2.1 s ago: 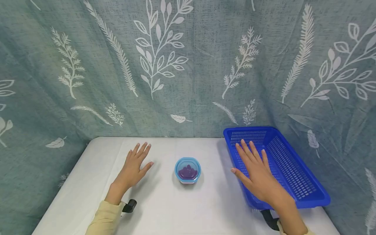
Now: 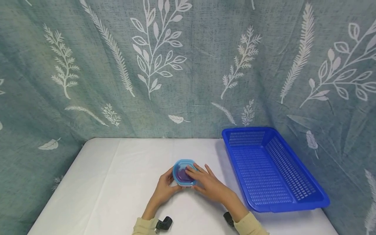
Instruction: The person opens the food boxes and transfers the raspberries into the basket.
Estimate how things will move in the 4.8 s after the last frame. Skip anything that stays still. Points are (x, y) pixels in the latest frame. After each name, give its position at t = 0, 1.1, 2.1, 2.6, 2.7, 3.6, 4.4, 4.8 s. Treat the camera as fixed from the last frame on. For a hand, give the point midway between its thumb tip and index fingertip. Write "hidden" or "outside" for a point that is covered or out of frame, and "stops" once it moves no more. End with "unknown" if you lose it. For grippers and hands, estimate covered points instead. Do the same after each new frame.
light blue plastic lid: (185, 172) (186, 173) (185, 171) (185, 170) (186, 168) (192, 167) (197, 155) (197, 152)
right hand: (193, 176) (194, 178) (194, 176) (192, 173) (192, 172) (201, 166) (204, 156) (204, 151)

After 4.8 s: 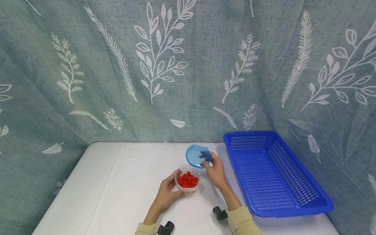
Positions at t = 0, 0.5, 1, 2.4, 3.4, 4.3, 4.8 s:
right hand: (206, 155) (206, 151) (205, 149) (203, 151) (203, 145) (193, 167) (191, 175)

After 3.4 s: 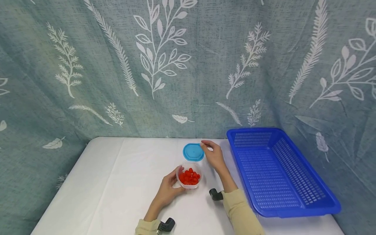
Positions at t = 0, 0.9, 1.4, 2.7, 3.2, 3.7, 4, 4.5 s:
right hand: (205, 142) (195, 164) (193, 172) (191, 179) stops

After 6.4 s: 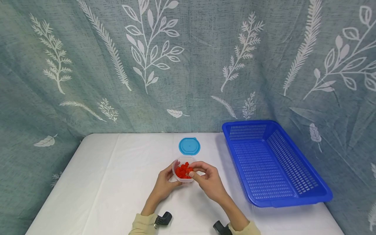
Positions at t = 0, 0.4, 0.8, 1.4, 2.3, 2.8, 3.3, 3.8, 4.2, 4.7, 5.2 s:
red raspberry: (190, 170) (193, 169) (206, 159) (230, 132) (242, 127) (239, 132) (239, 140) stops
right hand: (193, 168) (197, 167) (207, 158) (232, 132) (243, 126) (242, 132) (242, 139) (243, 142) (242, 142) (243, 141) (243, 137)

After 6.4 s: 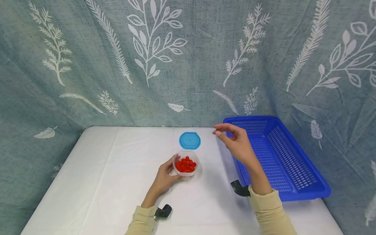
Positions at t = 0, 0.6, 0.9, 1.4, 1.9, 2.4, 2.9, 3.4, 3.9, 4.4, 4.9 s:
red raspberry: hidden hidden hidden hidden hidden hidden hidden hidden (186, 163) (187, 163) (195, 159)
right hand: (218, 130) (194, 156) (192, 159) (190, 161) (189, 163) (188, 164) (189, 166) (189, 167) (189, 164) (190, 162) (197, 159)

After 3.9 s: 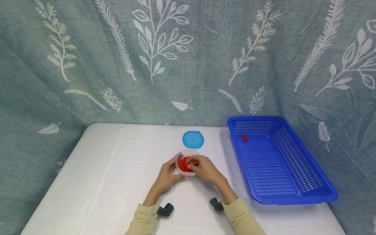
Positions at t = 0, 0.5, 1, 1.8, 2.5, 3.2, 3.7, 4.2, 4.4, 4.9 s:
red raspberry: (189, 163) (190, 162) (198, 159) (244, 137) (256, 126) (256, 129) (255, 132) (255, 138) stops
right hand: (192, 164) (193, 162) (200, 159) (246, 137) (257, 127) (257, 129) (256, 133) (256, 138) stops

